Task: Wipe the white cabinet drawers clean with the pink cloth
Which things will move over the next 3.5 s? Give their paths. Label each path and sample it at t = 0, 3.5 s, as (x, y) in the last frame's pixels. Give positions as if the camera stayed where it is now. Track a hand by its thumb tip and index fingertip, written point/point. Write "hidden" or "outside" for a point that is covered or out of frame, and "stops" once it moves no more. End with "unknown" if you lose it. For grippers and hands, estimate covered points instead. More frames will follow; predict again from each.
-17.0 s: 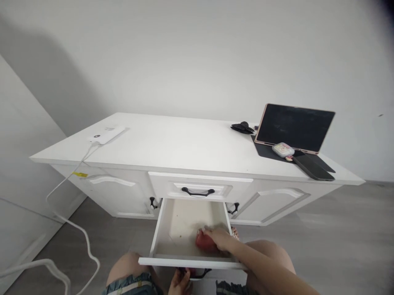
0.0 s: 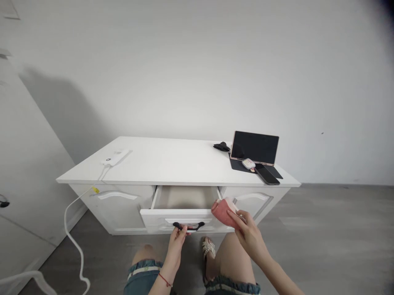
pink patterned cloth: (224, 212) (215, 209)
right hand: (240, 226)/(229, 212) (216, 210)/(214, 203)

